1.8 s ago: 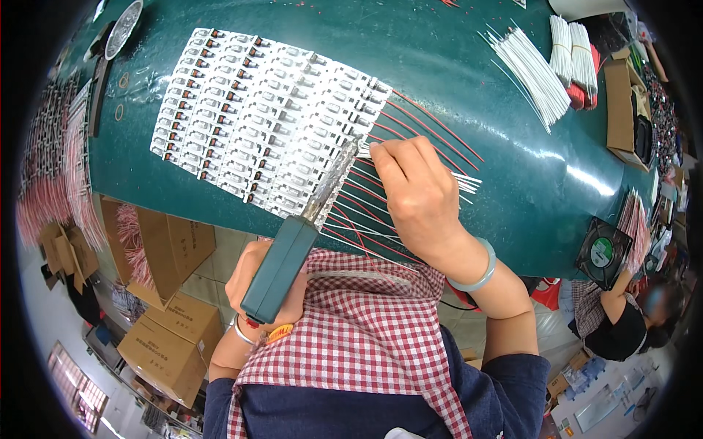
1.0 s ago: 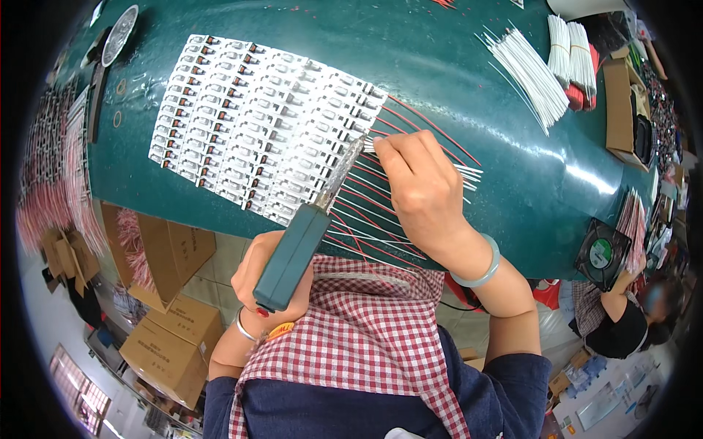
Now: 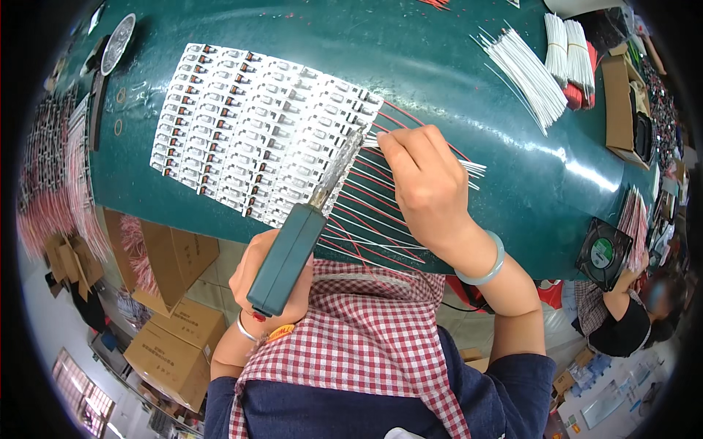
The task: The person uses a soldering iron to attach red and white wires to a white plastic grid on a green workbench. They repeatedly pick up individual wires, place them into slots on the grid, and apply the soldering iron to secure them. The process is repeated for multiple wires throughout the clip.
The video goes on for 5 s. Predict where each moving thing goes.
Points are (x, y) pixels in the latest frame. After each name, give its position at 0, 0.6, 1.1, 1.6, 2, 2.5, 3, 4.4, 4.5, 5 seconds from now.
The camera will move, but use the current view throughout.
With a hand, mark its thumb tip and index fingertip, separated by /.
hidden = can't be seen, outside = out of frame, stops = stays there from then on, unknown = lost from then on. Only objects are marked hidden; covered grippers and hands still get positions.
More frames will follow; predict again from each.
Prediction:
green soldering gun: (303, 223) (310, 221) (300, 217) (315, 206) (295, 215) (306, 198) (317, 189) (54, 272) (47, 275) (118, 252)
small bunch of white wires: (426, 156) (424, 155) (428, 152) (429, 145) (429, 144) (433, 137) (433, 135) (444, 126) (477, 97) (512, 60)
left hand: (303, 256)/(298, 241) (304, 258)/(301, 242) (302, 253)/(297, 239) (310, 245)/(307, 231) (303, 250)/(295, 235) (306, 239)/(302, 222) (311, 232)/(310, 217) unknown
right hand: (393, 163)/(389, 137) (388, 164)/(384, 139) (394, 158)/(390, 133) (399, 149)/(390, 126) (394, 150)/(392, 128) (400, 143)/(397, 116) (399, 141)/(396, 115) (418, 123)/(410, 104) (460, 99)/(451, 79) (506, 70)/(503, 67)

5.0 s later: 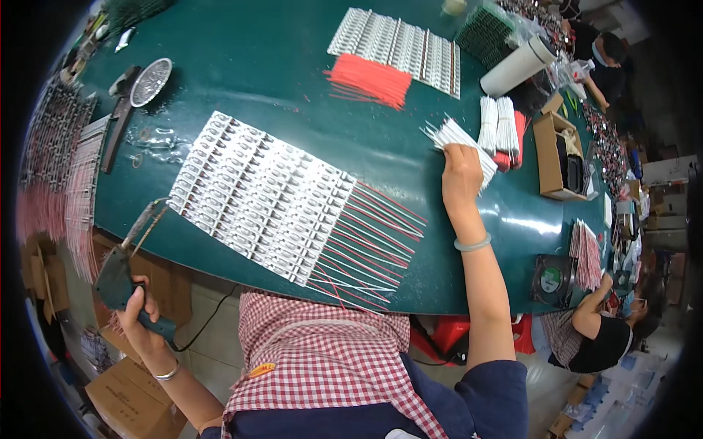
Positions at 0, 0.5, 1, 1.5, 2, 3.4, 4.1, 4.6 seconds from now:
green soldering gun: (116, 274) (140, 275) (159, 281) (174, 287) (220, 301) (243, 314) (250, 305) (243, 310)
small bunch of white wires: (453, 143) (464, 138) (441, 132) (387, 171) (317, 253) (317, 259) (321, 254) (320, 254)
left hand: (136, 289)/(134, 276) (158, 290)/(157, 277) (177, 299)/(176, 285) (189, 305)/(190, 288) (236, 327)/(223, 309) (251, 337)/(243, 326) (255, 327)/(242, 311) (251, 330)/(244, 318)
right hand: (448, 151)/(446, 149) (457, 138)/(451, 130) (421, 142)/(421, 143) (371, 177)/(360, 174) (304, 258)/(288, 245) (303, 265)/(284, 250) (303, 260)/(290, 242) (301, 261)/(291, 243)

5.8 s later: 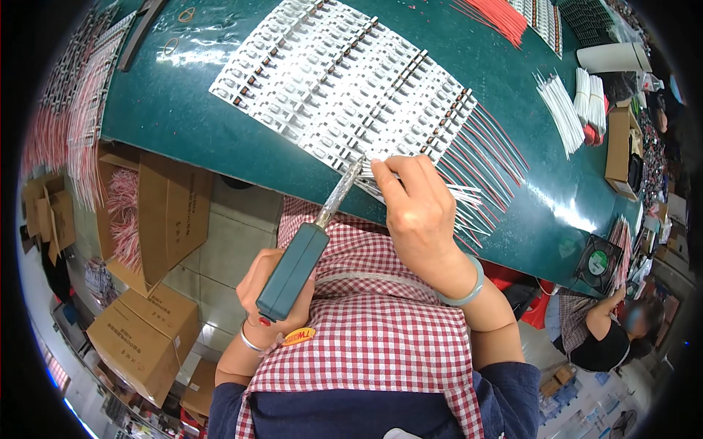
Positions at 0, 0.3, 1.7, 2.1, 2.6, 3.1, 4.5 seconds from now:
green soldering gun: (308, 241) (297, 246) (296, 244) (307, 235) (304, 239) (302, 235) (313, 224)
small bunch of white wires: (421, 183) (421, 184) (426, 178) (429, 173) (428, 172) (433, 167) (437, 160)
left hand: (307, 270)/(302, 259) (304, 270)/(297, 258) (303, 269)/(296, 255) (309, 263)/(306, 249) (306, 264)/(303, 253) (305, 263)/(300, 250) (314, 254)/(310, 240)
right hand: (385, 187)/(382, 163) (385, 189)/(381, 163) (393, 183)/(390, 154) (396, 179)/(393, 150) (392, 182)/(389, 151) (400, 175)/(399, 147) (404, 165)/(403, 138)

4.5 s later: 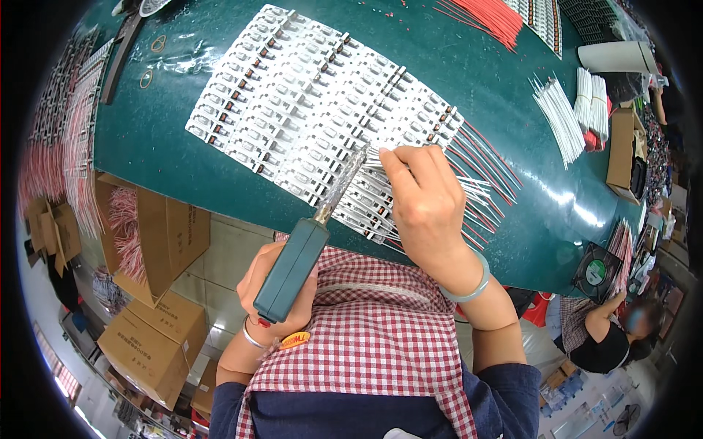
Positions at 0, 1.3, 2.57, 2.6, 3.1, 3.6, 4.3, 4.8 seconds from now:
green soldering gun: (306, 237) (313, 229) (316, 222) (316, 222) (301, 232) (310, 217) (297, 223) (309, 209)
small bunch of white wires: (426, 173) (430, 168) (432, 162) (433, 162) (433, 163) (437, 156) (436, 157) (440, 146)
left hand: (309, 265)/(304, 253) (312, 260)/(307, 246) (315, 254)/(308, 239) (315, 253)/(308, 239) (308, 263)/(302, 246) (311, 256)/(306, 242) (305, 258)/(298, 241) (310, 252)/(306, 235)
right hand: (393, 178)/(391, 152) (397, 173)/(395, 147) (399, 168)/(396, 143) (399, 168)/(396, 143) (397, 173)/(395, 143) (403, 160)/(401, 136) (401, 166)/(399, 140) (405, 159)/(403, 132)

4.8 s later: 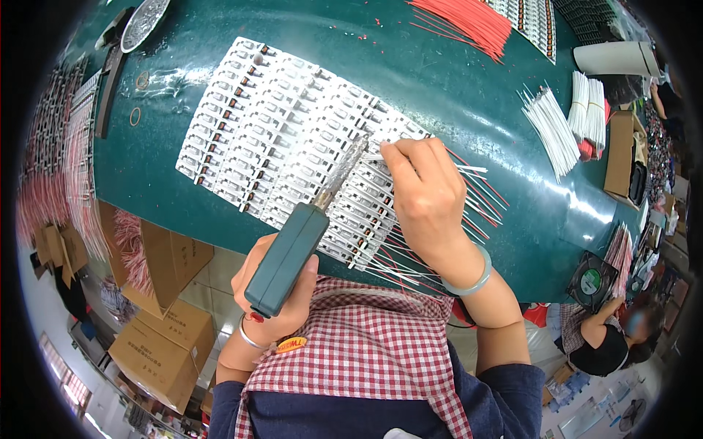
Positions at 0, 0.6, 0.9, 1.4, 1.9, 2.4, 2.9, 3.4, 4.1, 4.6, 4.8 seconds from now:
green soldering gun: (304, 223) (314, 219) (301, 225) (310, 209) (318, 205) (299, 210) (315, 194) (324, 190) (298, 198) (254, 195) (254, 194)
small bunch of white wires: (427, 160) (426, 158) (426, 158) (435, 154) (434, 152) (437, 154) (438, 151) (437, 152) (444, 151) (546, 138) hidden
left hand: (307, 264)/(302, 248) (312, 256)/(307, 245) (307, 265)/(301, 249) (310, 252)/(305, 235) (314, 248)/(308, 236) (308, 253)/(298, 234) (316, 241)/(308, 221) (319, 235)/(313, 223) (312, 242)/(297, 220) (281, 230)/(262, 207) (281, 233)/(263, 210)
right hand: (394, 173)/(391, 147) (391, 172)/(386, 145) (391, 172)/(387, 146) (400, 161)/(399, 139) (398, 162)/(395, 139) (406, 159)/(403, 130) (404, 150)/(403, 128) (404, 150)/(402, 128) (413, 147)/(409, 127) (524, 121)/(527, 110) (465, 50)/(467, 34)

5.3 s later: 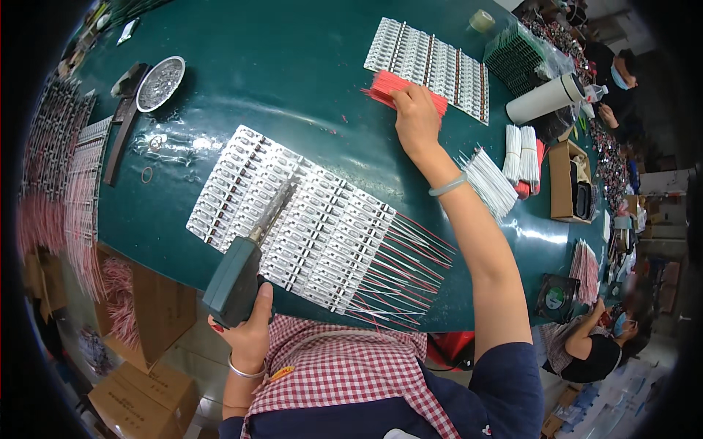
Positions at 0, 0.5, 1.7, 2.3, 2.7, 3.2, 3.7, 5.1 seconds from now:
green soldering gun: (242, 260) (247, 252) (289, 242) (312, 236) (306, 237) (269, 241) (307, 246) (301, 257)
small bunch of red wires: (404, 102) (411, 99) (398, 206) (398, 207) (397, 207) (402, 206) (394, 214) (390, 223)
left hand: (261, 286)/(247, 270) (260, 275)/(249, 265) (303, 279)/(290, 264) (313, 272)/(307, 262) (314, 275)/(303, 262) (288, 281)/(273, 253) (316, 288)/(306, 273) (310, 296)/(301, 281)
right hand: (400, 103)/(394, 97) (405, 124)/(401, 126) (380, 210)/(371, 193) (377, 214)/(370, 193) (376, 213)/(371, 192) (379, 216)/(374, 192) (372, 220)/(366, 199) (367, 229)/(362, 206)

